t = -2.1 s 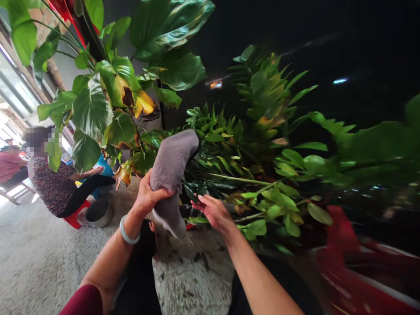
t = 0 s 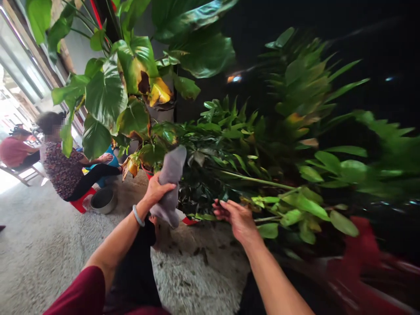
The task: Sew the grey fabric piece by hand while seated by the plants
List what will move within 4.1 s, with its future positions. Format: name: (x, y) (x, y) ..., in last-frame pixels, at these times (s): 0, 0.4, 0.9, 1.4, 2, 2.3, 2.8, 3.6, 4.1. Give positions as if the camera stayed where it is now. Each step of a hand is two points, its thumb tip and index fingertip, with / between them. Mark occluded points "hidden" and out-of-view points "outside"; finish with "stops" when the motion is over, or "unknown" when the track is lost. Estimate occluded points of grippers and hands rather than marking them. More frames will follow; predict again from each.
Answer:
grey cloth: (170, 182) (159, 183) (168, 194) (184, 202) (195, 175) (189, 211) (189, 208) (194, 179) (186, 182)
left hand: (175, 189)/(169, 180) (164, 185)/(157, 175) (172, 193)/(167, 181) (189, 205)/(186, 189) (202, 188)/(194, 175) (204, 208)/(198, 196) (203, 207)/(197, 196) (200, 190)/(193, 177) (192, 189)/(187, 177)

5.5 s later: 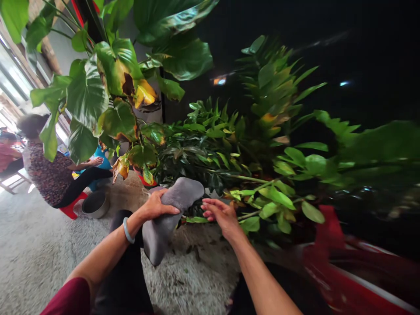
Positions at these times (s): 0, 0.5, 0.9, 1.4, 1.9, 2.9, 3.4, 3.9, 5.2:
grey cloth: (171, 213) (169, 216) (168, 202) (168, 209) (166, 202) (172, 190) (169, 200) (168, 193) (146, 234)
left hand: (180, 209)/(176, 198) (180, 212)/(175, 201) (175, 203)/(171, 194) (176, 209)/(172, 197) (172, 204)/(168, 194) (178, 196)/(172, 185) (175, 204)/(170, 192) (172, 197)/(168, 187) (152, 226)/(154, 214)
right hand: (204, 203)/(203, 202) (203, 205)/(202, 203) (203, 206)/(201, 204) (202, 206)/(200, 204) (202, 206)/(200, 205) (198, 207)/(197, 206) (199, 209)/(198, 209) (213, 205)/(215, 202) (168, 168)/(171, 159)

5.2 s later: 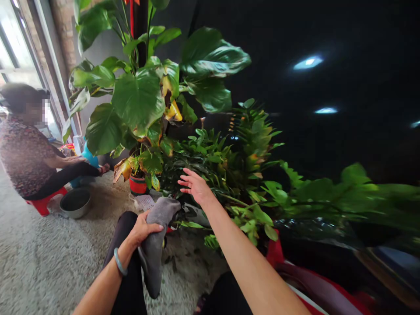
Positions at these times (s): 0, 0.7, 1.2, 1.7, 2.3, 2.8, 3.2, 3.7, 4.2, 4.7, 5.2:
grey cloth: (155, 236) (158, 234) (166, 212) (172, 200) (178, 191) (183, 191) (193, 222) (190, 225) (184, 222) (181, 235) (183, 233)
left hand: (164, 228)/(163, 217) (161, 214)/(154, 206) (173, 198)/(164, 188) (182, 185)/(172, 176) (184, 181)/(174, 172) (189, 187)/(179, 176) (197, 231)/(192, 213) (201, 233)/(194, 217) (193, 228)/(188, 213) (194, 233)/(186, 220) (200, 228)/(192, 214)
right hand: (183, 177)/(183, 169) (188, 188)/(189, 179) unknown

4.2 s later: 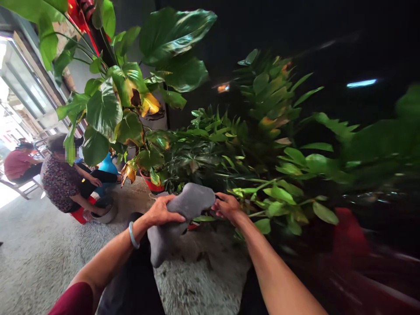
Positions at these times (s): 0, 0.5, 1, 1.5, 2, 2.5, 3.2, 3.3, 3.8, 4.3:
grey cloth: (178, 215) (179, 229) (177, 227) (185, 218) (183, 219) (182, 216) (168, 214) (166, 183) (177, 191) (184, 221)
left hand: (186, 220)/(183, 206) (190, 226)/(185, 213) (192, 220)/(187, 207) (200, 217)/(197, 204) (195, 219)/(192, 208) (190, 217)/(188, 203) (175, 200)/(171, 192) (169, 180)/(164, 174) (181, 189)/(177, 181) (190, 219)/(189, 206)

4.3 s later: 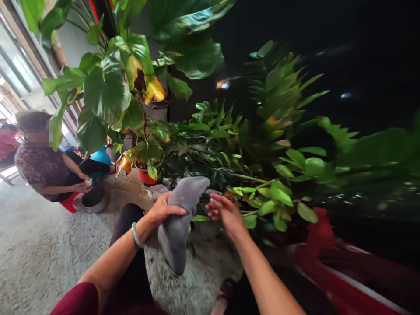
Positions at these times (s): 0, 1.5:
grey cloth: (180, 215) (212, 235)
left hand: (187, 214)/(185, 201) (171, 193)/(176, 196)

